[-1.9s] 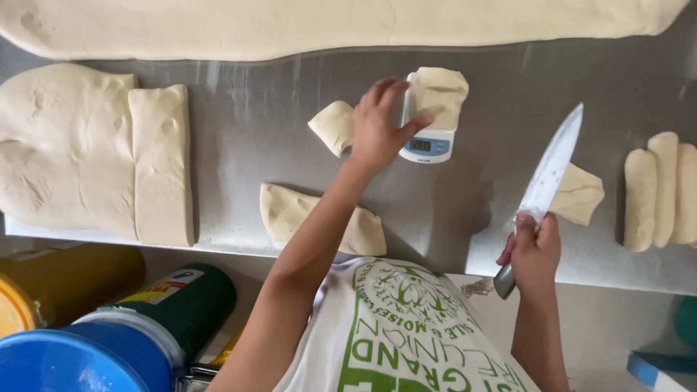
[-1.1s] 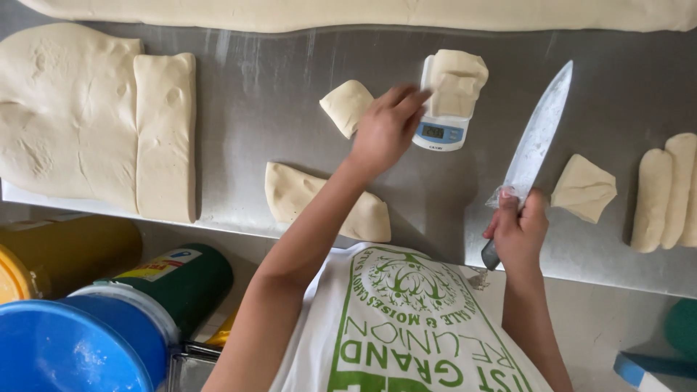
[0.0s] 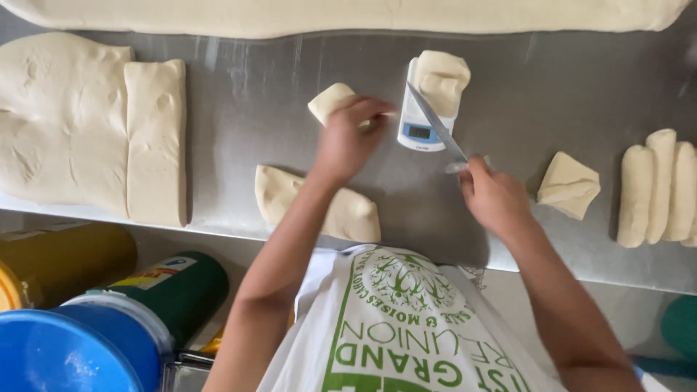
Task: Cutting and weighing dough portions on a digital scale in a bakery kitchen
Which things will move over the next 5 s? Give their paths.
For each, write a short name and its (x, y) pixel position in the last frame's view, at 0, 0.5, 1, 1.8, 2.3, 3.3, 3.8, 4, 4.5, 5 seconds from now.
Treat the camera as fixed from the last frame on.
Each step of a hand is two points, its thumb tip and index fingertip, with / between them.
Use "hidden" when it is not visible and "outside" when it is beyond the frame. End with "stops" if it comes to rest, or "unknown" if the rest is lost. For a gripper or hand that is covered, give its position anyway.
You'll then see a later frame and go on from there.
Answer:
large kitchen knife: (441, 131) (529, 156) (589, 241) (457, 225) (337, 214) (419, 268) (509, 263) (514, 247) (523, 187) (459, 169)
folded dough portion: (441, 81) (441, 81) (455, 39) (591, 123) stops
dough strip: (316, 205) (316, 205) (316, 205) (316, 205) (309, 206) (293, 205) stops
square dough portion: hidden hidden hidden hidden hidden (364, 223) (441, 89) stops
left hand: (383, 123)/(390, 113) (436, 113)/(442, 83) (436, 32)/(421, 35) (353, 160)/(360, 150) (336, 195)/(333, 173) (360, 233)/(367, 207) (439, 92)/(457, 65) (445, 94)/(454, 68) (367, 98)/(360, 63) (345, 140)/(337, 118)
right hand: (465, 180)/(475, 176) (513, 194)/(519, 207) (561, 267)/(553, 273) (435, 253)/(435, 257) (333, 267)/(344, 262) (391, 291)/(394, 293) (477, 286)/(473, 292) (485, 271)/(481, 278) (501, 222)/(497, 230) (447, 205)/(446, 212)

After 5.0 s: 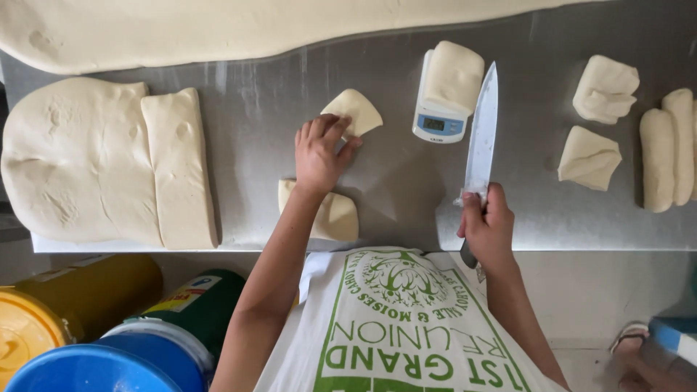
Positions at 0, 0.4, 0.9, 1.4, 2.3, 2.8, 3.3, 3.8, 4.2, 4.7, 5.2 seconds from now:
large kitchen knife: (479, 158) (511, 159) (409, 145) (370, 148) (444, 212) (518, 185) (567, 246) (572, 243) (426, 221) (390, 262) (320, 209)
dough strip: (325, 213) (325, 213) (325, 213) (325, 213) (325, 213) (325, 213) (325, 213) (325, 213) (311, 215) (329, 229) (304, 213)
left hand: (361, 144)/(350, 124) (357, 145)/(348, 130) (347, 147)/(343, 138) (340, 155)/(339, 147) (377, 72)/(400, 39) (413, 101)/(435, 71) unknown
right hand: (471, 194)/(471, 202) (495, 192)/(491, 203) (417, 192)/(426, 189) (407, 172)/(409, 167) (459, 253)/(462, 257) (506, 222)/(509, 234) (544, 272)/(539, 281) (547, 275)/(542, 279) (418, 257)/(420, 263) (372, 296)/(371, 300) (334, 254)/(345, 254)

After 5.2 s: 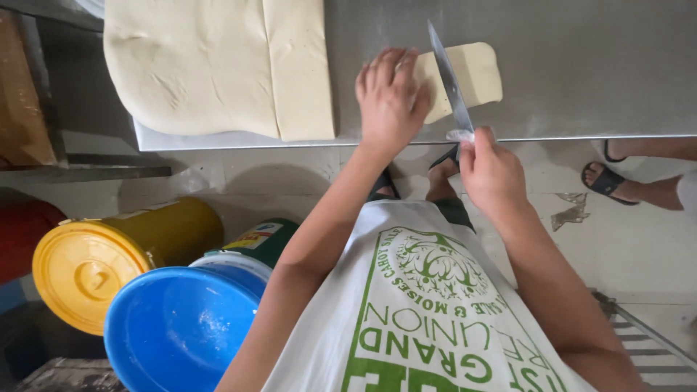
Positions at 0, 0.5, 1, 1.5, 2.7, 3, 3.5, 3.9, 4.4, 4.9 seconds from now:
large kitchen knife: (453, 93) (450, 86) (453, 97) (645, 83) outside outside outside outside outside (667, 18)
dough strip: (457, 78) (467, 71) (479, 70) (553, 94) outside stops
oval dough piece: hidden hidden (418, 121) (376, 77) stops
left hand: (427, 84)/(412, 53) (440, 95)/(416, 45) (416, 120)/(412, 83) (538, 115)/(537, 86) (496, 22)/outside (487, 8)/outside (478, 9)/outside (488, 18)/outside outside outside
right hand: (469, 146)/(481, 147) (471, 143)/(480, 138) (470, 145)/(481, 146) (622, 131)/(621, 139) outside (632, 27)/(629, 40) (522, 31)/(530, 31) (518, 36)/(522, 29) outside/(694, 73) (652, 59)/(643, 66)

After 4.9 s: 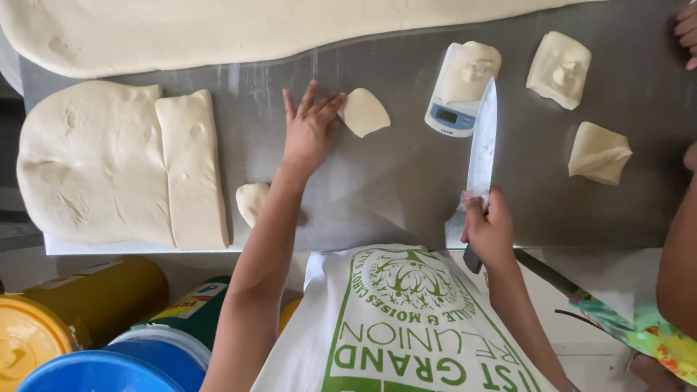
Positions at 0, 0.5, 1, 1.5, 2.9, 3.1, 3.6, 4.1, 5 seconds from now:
large kitchen knife: (480, 166) (444, 146) (359, 126) (354, 131) (405, 173) (452, 197) (529, 182) (555, 169) (585, 167)
dough strip: (472, 73) (472, 73) (472, 73) (472, 73) (472, 73) (472, 73) (472, 73) (483, 68) (542, 138)
left hand: (332, 121)/(342, 95) (340, 130)/(339, 114) (339, 129)/(341, 118) (343, 128)/(347, 120) (430, 112)/(428, 99) (500, 51)/(498, 50) (449, 12)/(444, 23) (481, 108)/(496, 63) (387, 142)/(398, 119)
right hand: (473, 195)/(470, 197) (437, 188)/(440, 190) (375, 169)/(382, 171) (373, 171)/(380, 171) (406, 196)/(411, 195) (452, 227)/(455, 237) (521, 211)/(519, 225) (545, 203)/(542, 214) (563, 201)/(559, 208)

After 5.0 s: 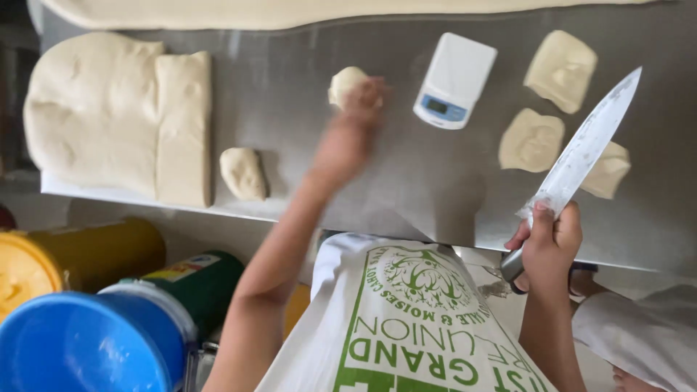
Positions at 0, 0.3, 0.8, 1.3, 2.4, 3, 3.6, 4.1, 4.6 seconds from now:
large kitchen knife: (568, 172) (476, 138) (521, 188) (543, 214) (560, 207) (561, 213) (391, 132) (376, 133) (458, 175)
small dough scrap: (346, 87) (346, 87) (346, 87) (346, 87) (346, 87) (494, 59) (369, 131) (376, 130) (370, 138)
oval dough piece: (243, 173) (256, 182) (420, 83) (461, 52) stops
left hand: (374, 126)/(387, 104) (268, 184)/(251, 166) (411, 83)/(409, 69) (413, 47)/(403, 17) (428, 31)/(429, 25) (487, 67)/(482, 50) (360, 137)/(348, 109) (370, 144)/(361, 114) (443, 82)/(441, 64)
right hand: (542, 205)/(538, 212) (464, 181)/(460, 188) (495, 218)/(487, 229) (515, 238)/(508, 245) (524, 232)/(517, 241) (525, 240)/(518, 245) (393, 177)/(403, 178) (378, 188)/(390, 183) (441, 203)/(446, 208)

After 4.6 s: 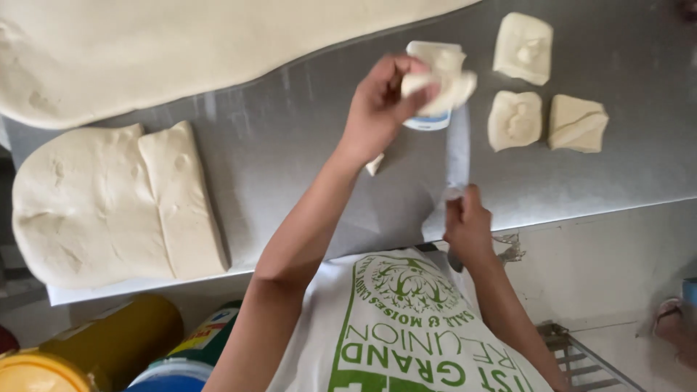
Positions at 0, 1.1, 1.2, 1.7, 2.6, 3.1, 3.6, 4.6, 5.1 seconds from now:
large kitchen knife: (457, 169) (499, 151) (453, 165) (379, 154) (449, 176) (461, 175) (388, 157) (493, 167) (504, 169)
small dough scrap: (375, 164) (393, 137) (386, 145) (384, 143) (384, 143) (384, 143) (379, 148) (386, 146) (386, 146)
left hand: (430, 95)/(423, 79) (381, 153)/(375, 136) (374, 158)/(367, 147) (368, 164)/(368, 155) (356, 60)/(372, 34) (367, 128)/(385, 111) (374, 164)/(369, 145) (403, 35)/(426, 20) (436, 53)/(456, 53)
right hand: (450, 200)/(455, 202) (484, 188)/(485, 193) (451, 195)/(455, 196) (407, 195)/(413, 187) (466, 221)/(469, 220) (466, 211)/(468, 220) (404, 199)/(413, 193) (493, 210)/(492, 208) (499, 209)/(499, 213)

